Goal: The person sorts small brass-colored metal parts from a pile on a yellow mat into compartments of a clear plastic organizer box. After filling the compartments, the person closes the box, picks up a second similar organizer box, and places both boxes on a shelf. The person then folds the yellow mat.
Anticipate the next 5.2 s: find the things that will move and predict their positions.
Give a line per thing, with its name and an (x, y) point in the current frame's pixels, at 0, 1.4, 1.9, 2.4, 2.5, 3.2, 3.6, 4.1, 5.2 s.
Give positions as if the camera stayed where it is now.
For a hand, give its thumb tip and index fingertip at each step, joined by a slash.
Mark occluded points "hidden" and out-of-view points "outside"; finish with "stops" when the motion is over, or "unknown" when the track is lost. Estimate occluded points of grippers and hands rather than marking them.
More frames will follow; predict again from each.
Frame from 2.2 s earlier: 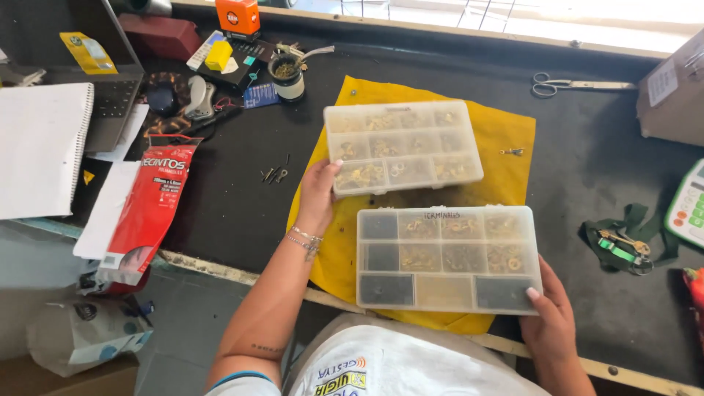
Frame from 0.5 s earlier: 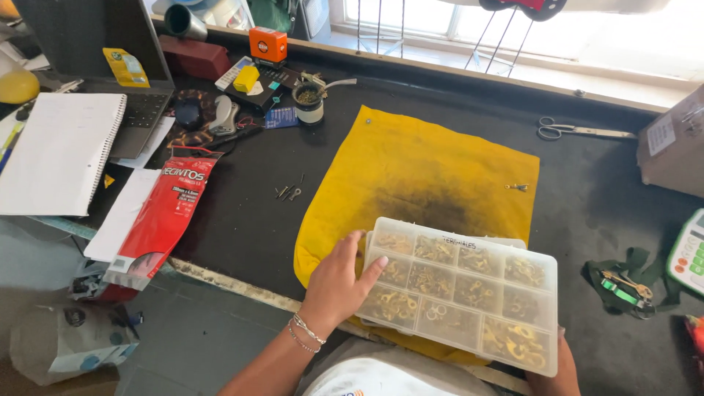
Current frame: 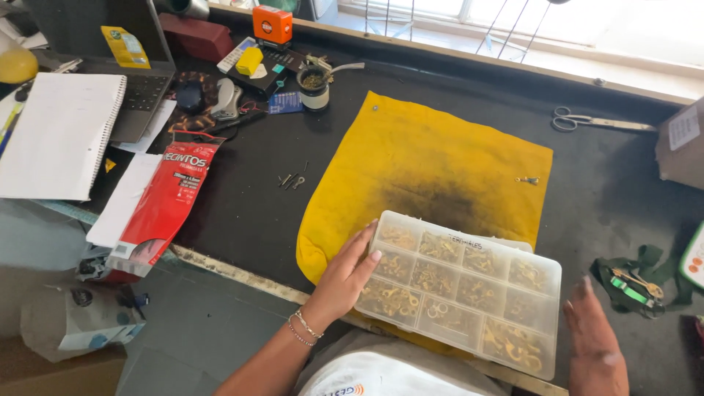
clear organizer box full of brass parts: (459, 293) (456, 289) (450, 297) (504, 322) (519, 329) (527, 372) (516, 361) (639, 306) outside
clear organizer box, partly filled, labeled TERMINALES: (449, 289) (449, 281) (449, 285) (506, 305) (522, 312) hidden hidden hidden outside
left hand: (378, 254)/(377, 220) (366, 263)/(364, 224) (371, 256)/(378, 216) (413, 259)/(429, 205) (432, 254)/(453, 201) (452, 254)/(504, 215) (483, 247)/(529, 223) (510, 253)/(599, 173) outside
right hand: (594, 318)/(583, 286) (557, 321)/(546, 282) (538, 353)/(526, 315) outside/(610, 368) outside/(631, 389) outside outside outside outside

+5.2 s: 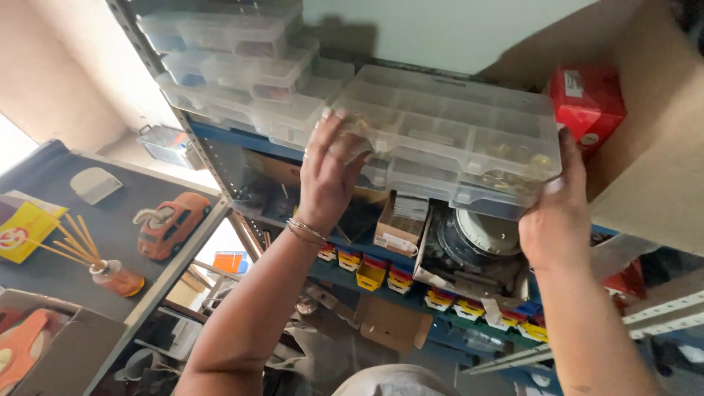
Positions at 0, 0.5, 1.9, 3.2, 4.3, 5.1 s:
clear organizer box full of brass parts: (451, 126) (456, 119) (451, 108) hidden hidden hidden
clear organizer box, partly filled, labeled TERMINALES: (445, 176) (449, 164) (451, 141) hidden hidden hidden
left hand: (368, 155)/(360, 130) (382, 157)/(379, 101) (340, 272)/(333, 244) (356, 389)/(318, 375) outside outside
right hand: (544, 166)/(549, 127) (489, 185)/(558, 126) (432, 273)/(430, 261) (268, 172)/(256, 143) (301, 370)/(289, 385) (305, 312)/(288, 316)

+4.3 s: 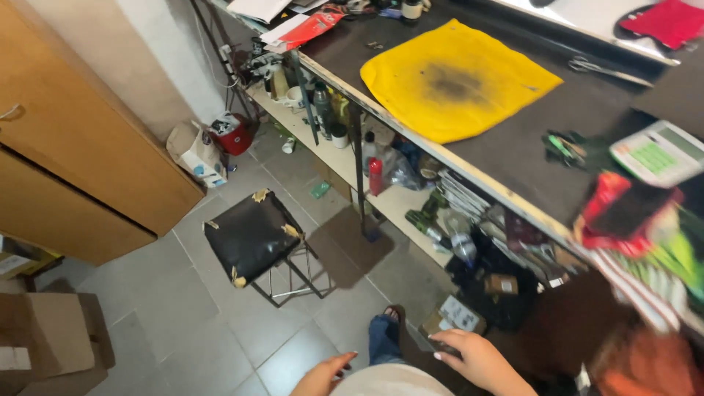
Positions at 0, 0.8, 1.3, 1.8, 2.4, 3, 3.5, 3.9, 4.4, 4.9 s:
yellow cloth mat: (453, 81) (453, 81) (434, 344) (393, 354) (406, 365) (404, 349) (397, 350) stops
left hand: (346, 378)/(354, 352) (360, 282)/(371, 268) (357, 271)/(359, 275) (414, 276)/(419, 277) (424, 321)/(457, 311) (395, 332)/(430, 327) (371, 309)/(409, 304) (345, 299)/(405, 295) (369, 365)/(413, 364) (378, 353)/(411, 342)
right hand: (437, 356)/(428, 339) (497, 389)/(498, 367) outside outside outside outside outside outside (369, 386)/(408, 379) outside

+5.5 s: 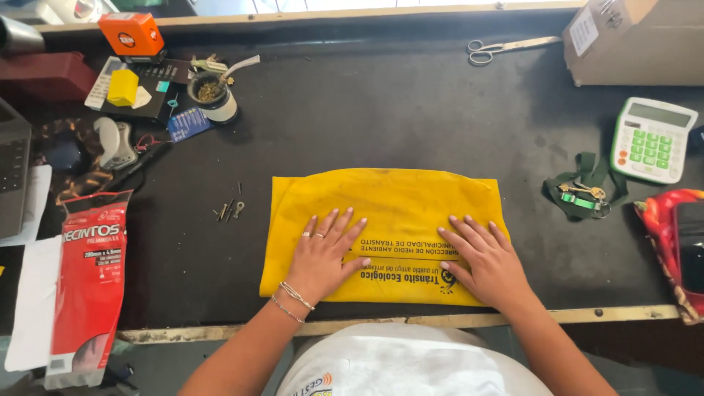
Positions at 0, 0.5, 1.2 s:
left hand: (370, 264)/(364, 221) (392, 250)/(374, 197) (351, 271)/(335, 200)
right hand: (442, 266)/(440, 230) (423, 242)/(443, 199) (522, 260)/(560, 205)

